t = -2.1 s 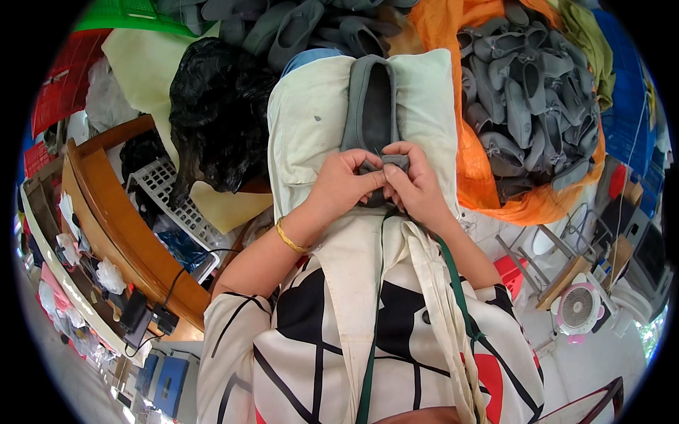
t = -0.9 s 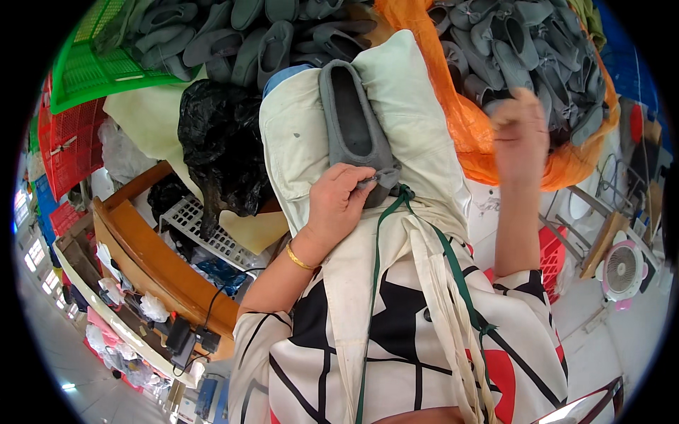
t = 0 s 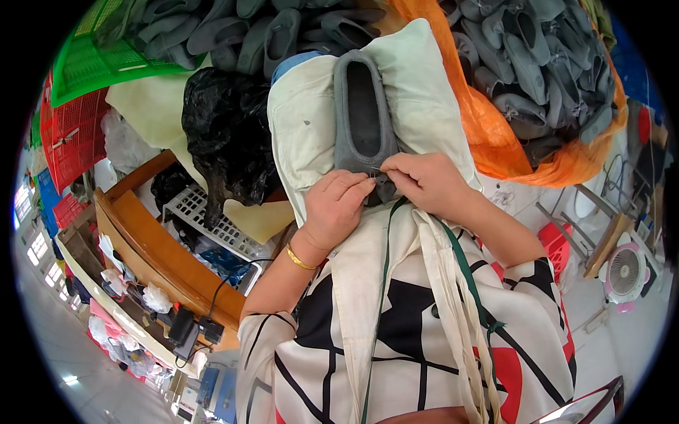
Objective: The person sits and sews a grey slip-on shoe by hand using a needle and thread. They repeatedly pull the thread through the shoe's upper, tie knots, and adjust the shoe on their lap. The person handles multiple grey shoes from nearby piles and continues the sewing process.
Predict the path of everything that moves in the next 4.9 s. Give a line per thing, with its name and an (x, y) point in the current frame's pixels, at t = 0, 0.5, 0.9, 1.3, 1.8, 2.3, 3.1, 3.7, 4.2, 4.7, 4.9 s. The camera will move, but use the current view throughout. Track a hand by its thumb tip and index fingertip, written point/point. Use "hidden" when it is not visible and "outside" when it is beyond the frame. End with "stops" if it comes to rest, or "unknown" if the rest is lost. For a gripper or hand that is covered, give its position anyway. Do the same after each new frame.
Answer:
sewing needle with thread: (379, 171) (380, 169) (378, 169) (376, 169) (370, 170) (355, 173) (470, 74) (381, 175) (379, 177) (372, 174) (361, 174)
right hand: (394, 174)/(387, 167) (398, 173)/(390, 166) (393, 169)/(388, 165) (391, 167)/(387, 164) (372, 165)/(376, 158) (359, 169)/(360, 167) (480, 72)/(469, 69) (398, 181)/(391, 175) (398, 186)/(392, 179) (382, 173)/(384, 165) (378, 170)/(378, 165)

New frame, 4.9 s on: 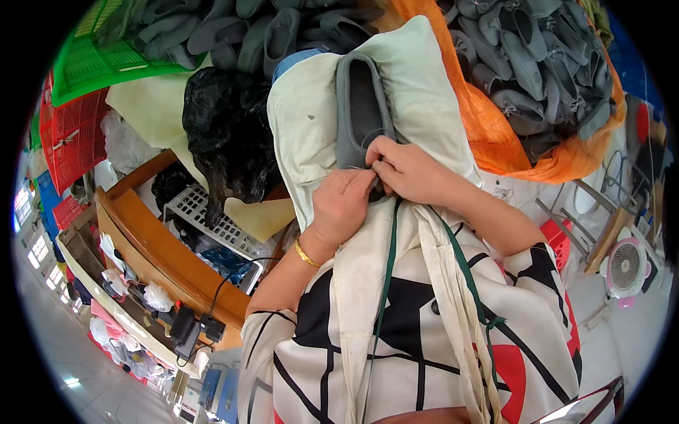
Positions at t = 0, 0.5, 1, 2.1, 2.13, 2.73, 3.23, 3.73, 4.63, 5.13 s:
grey slip-on shoe with bow: (364, 122) (360, 122) (362, 127) (364, 125) (365, 126) (361, 124) (362, 117) (364, 123) (286, 114) (318, 145)
sewing needle with thread: (361, 169) (354, 165) (370, 101) (432, 55) (429, 65) (371, 133) (369, 107) (387, 85) (363, 126) (402, 97)
left hand: (365, 184)/(372, 174) (361, 190)/(374, 177) (359, 185)/(368, 175) (363, 175)/(369, 166) (362, 176)/(368, 166) (366, 177)/(365, 165) (367, 176)/(364, 168) (371, 169)/(365, 160) (241, 117)/(251, 94) (276, 90)/(264, 95)
right hand: (378, 164)/(377, 159) (362, 165)/(367, 162) (377, 97)/(377, 114) (439, 70)/(430, 55) (439, 76)/(430, 62) (395, 153)/(394, 149) (372, 110)/(367, 141) (390, 79)/(397, 104) (379, 120)/(369, 150) (404, 94)/(394, 103)

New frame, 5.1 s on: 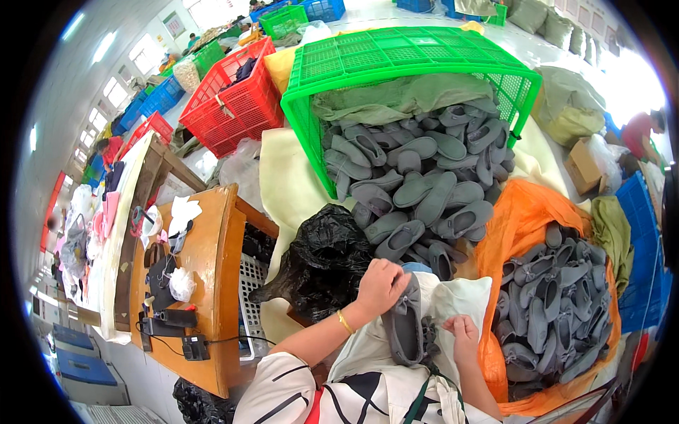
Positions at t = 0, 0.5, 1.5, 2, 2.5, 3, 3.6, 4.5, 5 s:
sewing needle with thread: (455, 319) (468, 311) (420, 295) (420, 303) (420, 301) (420, 297) (446, 302) (424, 291) (444, 274)
left hand: (408, 277)/(400, 274) (406, 302)/(398, 294) (417, 301)/(412, 296) (412, 306)/(411, 298) (413, 308)/(412, 302) (413, 302)/(411, 300) (409, 292)/(406, 297) (401, 288)/(398, 290) (399, 282)/(395, 286)
right hand: (457, 318)/(448, 321) (470, 310)/(464, 313) (423, 300)/(426, 292) (422, 308)/(424, 300) (423, 306)/(424, 302) (420, 304)/(424, 301) (446, 306)/(450, 309) (417, 303)/(426, 301) (436, 284)/(440, 285)

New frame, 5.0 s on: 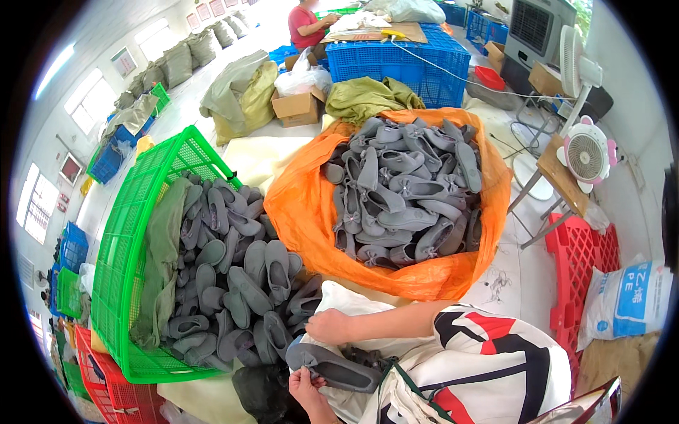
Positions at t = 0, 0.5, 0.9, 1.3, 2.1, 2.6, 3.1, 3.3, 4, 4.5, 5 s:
sewing needle with thread: (308, 325) (317, 333) (337, 334) (328, 337) (333, 327) (347, 380) (320, 363) (319, 363) (316, 361) (314, 359) (311, 356)
left hand: (302, 367)/(305, 371) (302, 368)/(305, 371) (306, 368)/(311, 370) (302, 365)/(310, 368) (313, 358)/(307, 362) (308, 359)/(309, 363) stops
right hand: (314, 335)/(317, 331) (317, 336)/(328, 345) (334, 332)/(343, 340) (327, 333)/(338, 342) (334, 324)/(336, 335) (361, 379)/(349, 378) (327, 361)/(329, 362) (329, 362)/(330, 361) (322, 358)/(323, 357) (321, 356)/(321, 355) (315, 355)/(315, 352)

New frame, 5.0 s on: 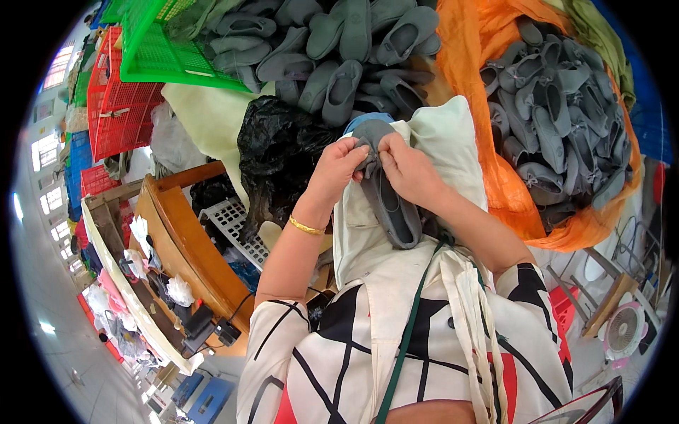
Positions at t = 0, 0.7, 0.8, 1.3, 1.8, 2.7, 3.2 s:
grey slip-on shoe with bow: (388, 187) (388, 186) (387, 185) (388, 183) (389, 186) (390, 185) (402, 244)
sewing needle with thread: (377, 152) (394, 125) (422, 122) (399, 127) (389, 141) (433, 151) (445, 207)
left hand: (367, 148)/(371, 152) (372, 148)/(368, 157) (372, 149)/(368, 158) (372, 152)/(367, 157) (374, 164)/(371, 153) (383, 160)/(392, 137) (410, 211)/(425, 198)
right hand: (382, 155)/(386, 151) (401, 116)/(397, 130) (428, 119)/(427, 134) (415, 142)/(408, 128) (404, 151)/(401, 144) (439, 140)/(430, 167) (452, 207)/(440, 214)

